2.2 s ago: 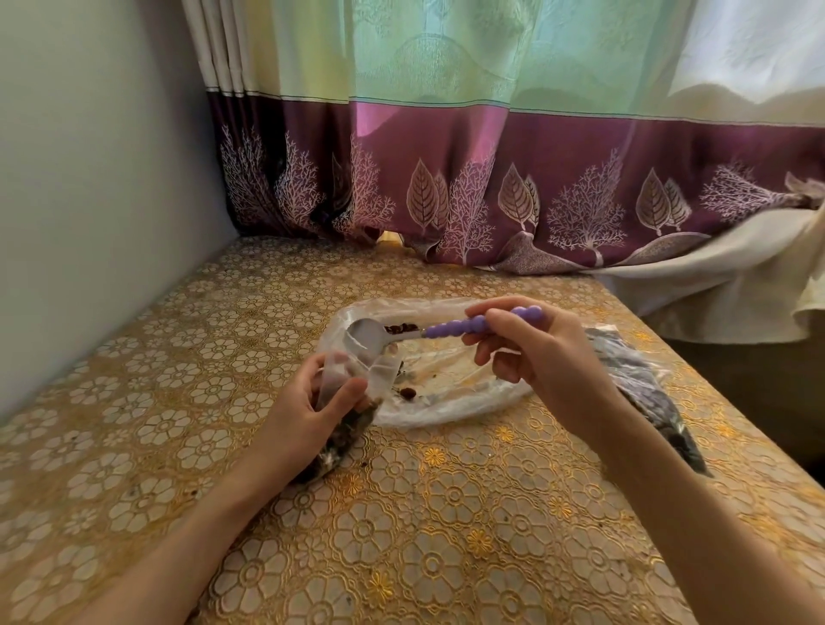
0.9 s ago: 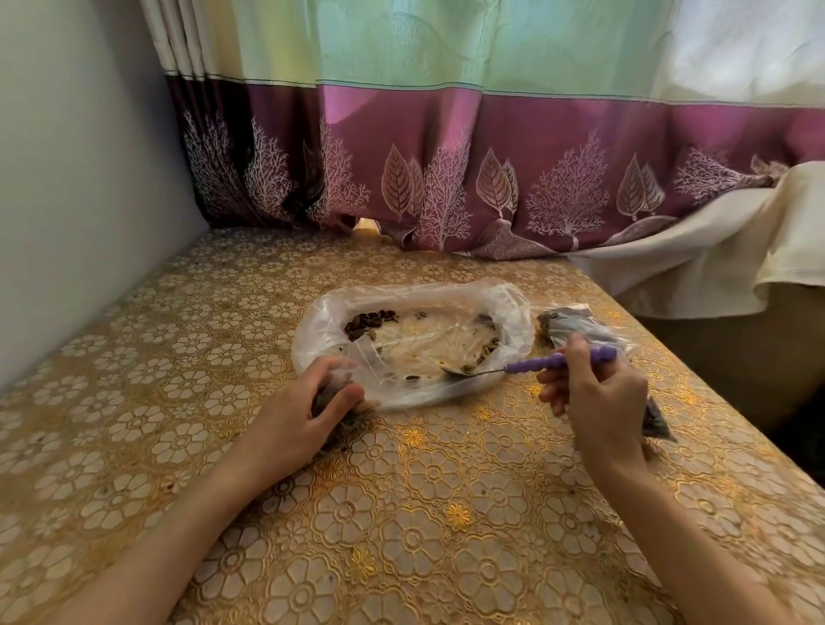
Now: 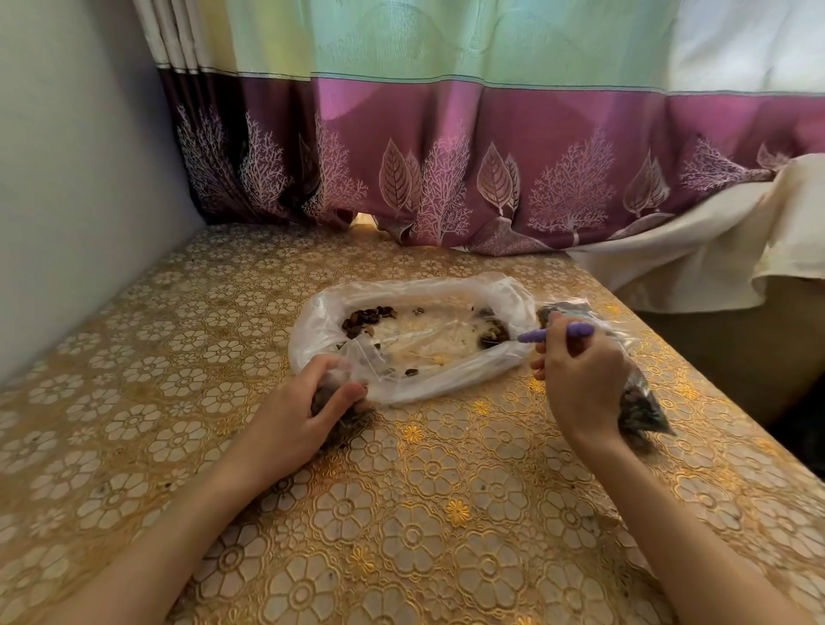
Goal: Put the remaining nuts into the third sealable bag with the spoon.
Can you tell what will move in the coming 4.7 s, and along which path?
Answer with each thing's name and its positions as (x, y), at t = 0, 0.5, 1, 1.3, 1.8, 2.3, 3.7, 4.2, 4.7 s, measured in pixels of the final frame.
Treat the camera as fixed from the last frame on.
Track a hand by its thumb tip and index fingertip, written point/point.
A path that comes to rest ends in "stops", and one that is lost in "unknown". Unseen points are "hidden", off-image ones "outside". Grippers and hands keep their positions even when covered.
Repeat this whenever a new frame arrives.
metal spoon with purple handle: (535, 336) (522, 331) (495, 309) (435, 308) (453, 274) (489, 318) (474, 294) (421, 318) (485, 291)
small clear zip bag partly filled with nuts: (346, 389) (342, 388) (337, 392) (324, 389) (318, 363) (348, 388) (342, 388) (338, 390) (350, 384)
left hand: (359, 388)/(357, 360) (356, 386)/(355, 357) (346, 377)/(345, 345) (336, 361)/(333, 333) (319, 338)/(303, 302) (361, 380)/(351, 375) (340, 368)/(345, 369) (337, 358)/(341, 352) (377, 422)/(359, 363)
right hand: (554, 312)/(534, 330) (542, 319)/(525, 328) (535, 296)/(514, 310) (481, 283)/(460, 301) (507, 260)/(485, 264) (517, 299)/(489, 315) (516, 280)/(494, 293) (464, 302)/(443, 299) (532, 270)/(510, 288)

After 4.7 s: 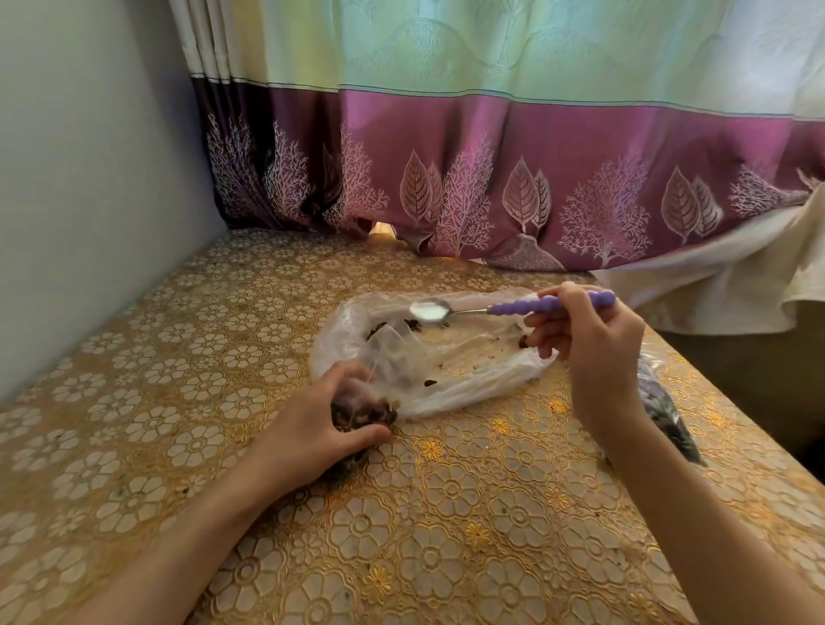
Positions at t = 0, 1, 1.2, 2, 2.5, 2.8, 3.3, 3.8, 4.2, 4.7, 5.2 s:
metal spoon with purple handle: (511, 308) (435, 326) (435, 331) (409, 293) (417, 285) (455, 307) (428, 322) (430, 332) (447, 298) (381, 296) (441, 277)
small clear zip bag partly filled with nuts: (370, 397) (300, 369) stops
left hand: (396, 437)/(380, 375) (328, 397)/(305, 340) (327, 400)/(308, 340) (329, 396)/(314, 346) (328, 392)/(306, 340) (327, 391)/(312, 348) (326, 390)/(315, 348) (328, 392)/(312, 350) (329, 394)/(314, 349) (327, 390)/(311, 344) (327, 391)/(309, 344)
right hand: (560, 289)/(538, 307) (465, 308)/(444, 327) (467, 310)/(451, 329) (447, 267)/(427, 291) (459, 262)/(438, 282) (484, 280)/(467, 299) (454, 306)/(436, 321) (460, 317)/(447, 328) (486, 281)/(471, 294) (417, 273)/(401, 289) (481, 254)/(460, 274)

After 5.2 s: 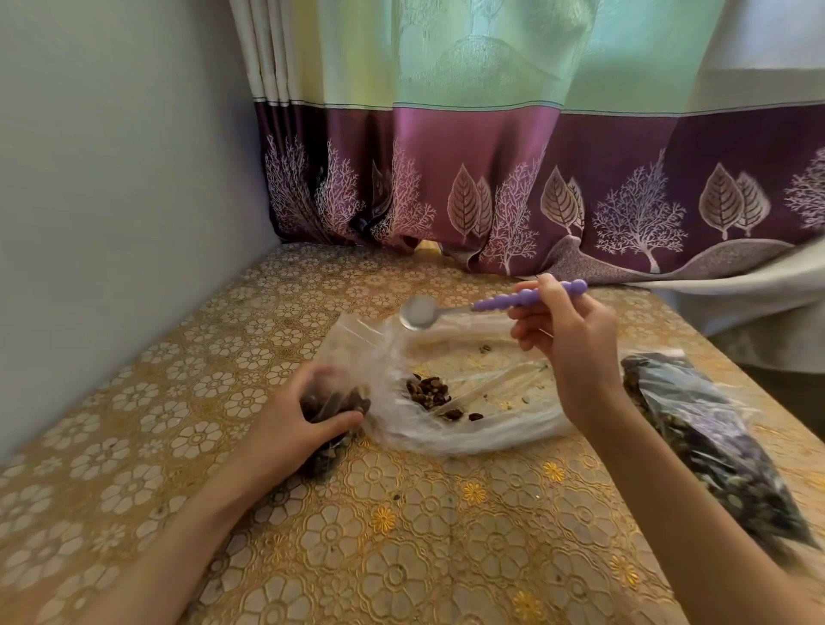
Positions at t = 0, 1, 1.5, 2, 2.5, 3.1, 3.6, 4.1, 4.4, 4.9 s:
metal spoon with purple handle: (492, 304) (477, 371) (510, 343) (447, 269) (462, 239) (560, 360) (527, 382) (490, 396) (496, 393) (497, 280)
small clear zip bag partly filled with nuts: (338, 393) (337, 393) (337, 393) (345, 396) (317, 372) (330, 389) (336, 390) (344, 390) (341, 387) (354, 391)
left hand: (367, 419)/(350, 367) (366, 420)/(350, 369) (368, 421)/(351, 369) (373, 415)/(354, 364) (357, 390)/(326, 342) (369, 405)/(337, 349) (367, 421)/(344, 343) (337, 444)/(346, 364) (345, 438)/(346, 360) (362, 444)/(365, 360)
right hand: (539, 280)/(514, 302) (513, 339)/(499, 360) (557, 313)/(542, 332) (487, 212)/(469, 249) (519, 187)/(501, 219) (594, 315)/(575, 339) (568, 346)/(553, 363) (532, 366)/(519, 386) (544, 370)/(527, 383) (556, 256)/(532, 272)

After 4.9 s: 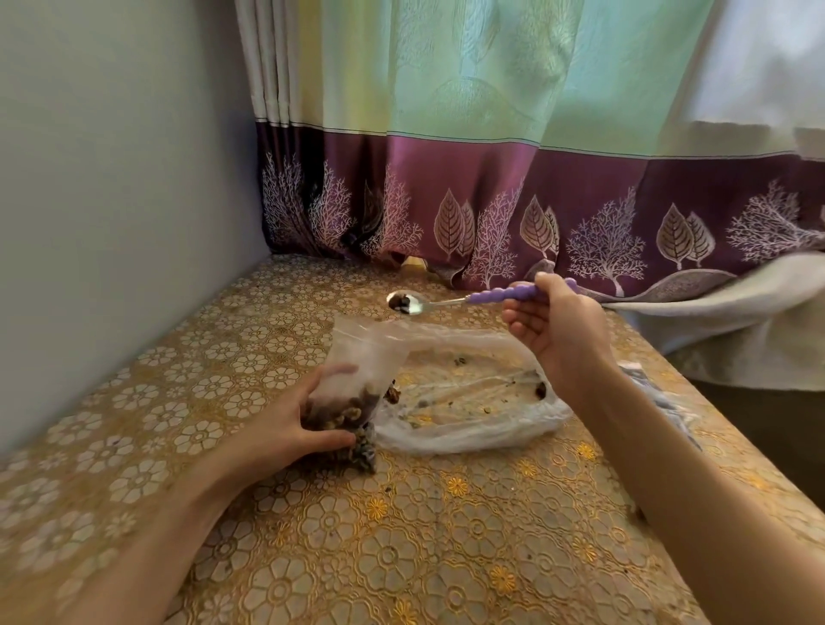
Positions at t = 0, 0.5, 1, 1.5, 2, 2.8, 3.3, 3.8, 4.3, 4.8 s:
metal spoon with purple handle: (481, 298) (453, 302) (466, 356) (430, 377) (461, 362) (431, 291) (450, 352) (418, 362) (439, 351) (423, 301)
small clear zip bag partly filled with nuts: (352, 393) (348, 397) (331, 389) (333, 390) stops
left hand: (358, 441)/(363, 366) (358, 443)/(355, 375) (353, 429)/(351, 380) (355, 427)/(348, 381) (355, 431)/(348, 380) (363, 438)/(347, 357) (362, 436)/(347, 361) stops
right hand: (531, 278)/(511, 291) (499, 276)/(476, 289) (494, 321)/(480, 347) (460, 359)/(451, 368) (503, 346)/(487, 353) (474, 273)/(455, 279) (480, 323)/(460, 348) (446, 347)/(425, 364) (470, 344)/(455, 349) (468, 280)/(448, 296)

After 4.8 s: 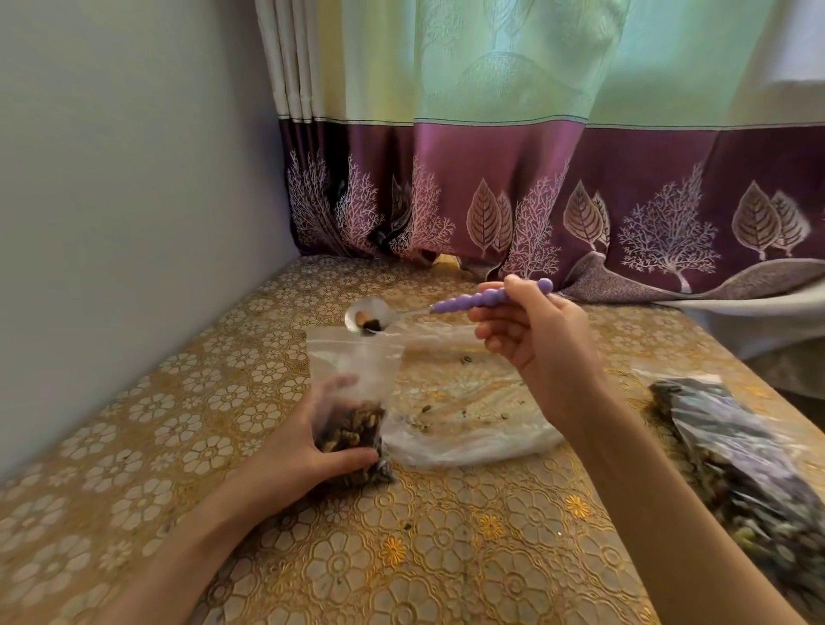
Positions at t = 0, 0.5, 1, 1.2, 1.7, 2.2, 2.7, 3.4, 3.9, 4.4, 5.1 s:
metal spoon with purple handle: (449, 305) (481, 306) (487, 363) (473, 372) (458, 374) (438, 380) (452, 385) (443, 308) (484, 307) (524, 358) (610, 427)
small clear zip bag partly filled with nuts: (352, 408) (342, 409) (315, 398) (315, 398) (317, 398) (319, 399) (319, 399) (337, 412) (338, 411) (331, 394) (381, 420)
left hand: (378, 459)/(366, 376) (368, 454)/(362, 373) (342, 436)/(335, 367) (341, 436)/(336, 368) (342, 438)/(335, 371) (344, 439)/(338, 371) (345, 441)/(338, 370) (367, 450)/(359, 372) (367, 446)/(360, 375) (362, 426)/(355, 360) (407, 441)/(399, 387)
right hand: (502, 279)/(478, 299) (534, 281)/(509, 301) (522, 326)/(503, 355) (512, 337)/(494, 358) (495, 344)/(475, 367) (470, 348)/(448, 376) (497, 373)/(474, 379) (494, 285)/(470, 301) (541, 278)/(514, 302) (571, 288)/(540, 334) (641, 381)/(623, 428)

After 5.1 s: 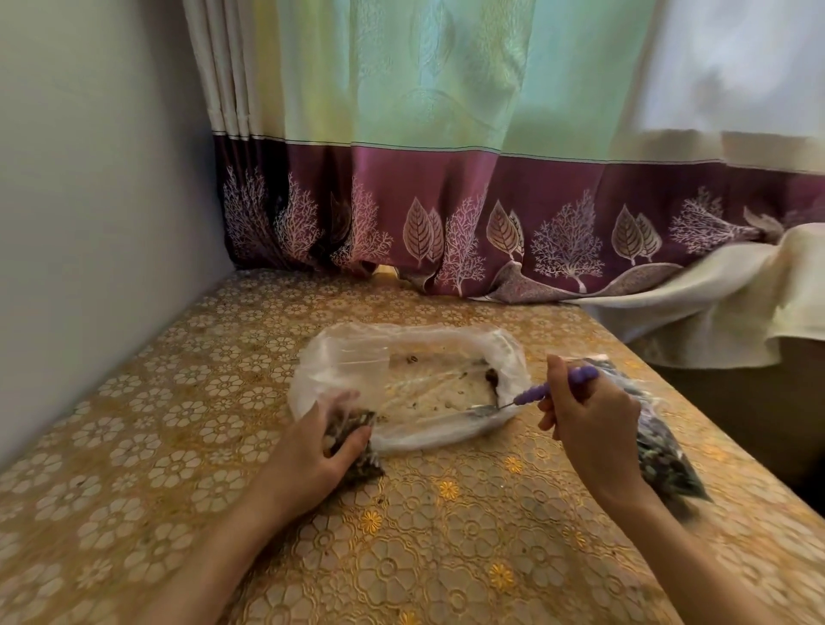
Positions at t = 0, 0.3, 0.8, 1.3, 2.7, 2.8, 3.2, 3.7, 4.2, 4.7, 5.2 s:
metal spoon with purple handle: (532, 394) (542, 395) (536, 386) (517, 371) (521, 375) (518, 374) (526, 381) (504, 338) (464, 342) (532, 371) (515, 358)
small clear zip bag partly filled with nuts: (348, 414) (354, 420) (384, 443) (384, 443) (382, 444) (381, 444) (373, 435) (381, 436) stops
left hand: (373, 428)/(361, 384) (376, 436)/(370, 397) (411, 449)/(407, 408) (407, 449)/(406, 410) (405, 452)/(406, 413) (406, 453)/(406, 414) (405, 458)/(393, 404) (410, 464)/(395, 400) (409, 467)/(391, 397) (413, 471)/(404, 415) (411, 466)/(408, 417)
right hand: (551, 357)/(541, 394) (567, 359)/(550, 394) (546, 353)/(535, 379) (530, 344)/(518, 365) (536, 372)/(518, 374) (532, 371)/(515, 372) (539, 378)/(527, 378) (536, 332)/(528, 340) (502, 335)/(483, 333) (557, 348)/(536, 371) (522, 332)/(513, 357)

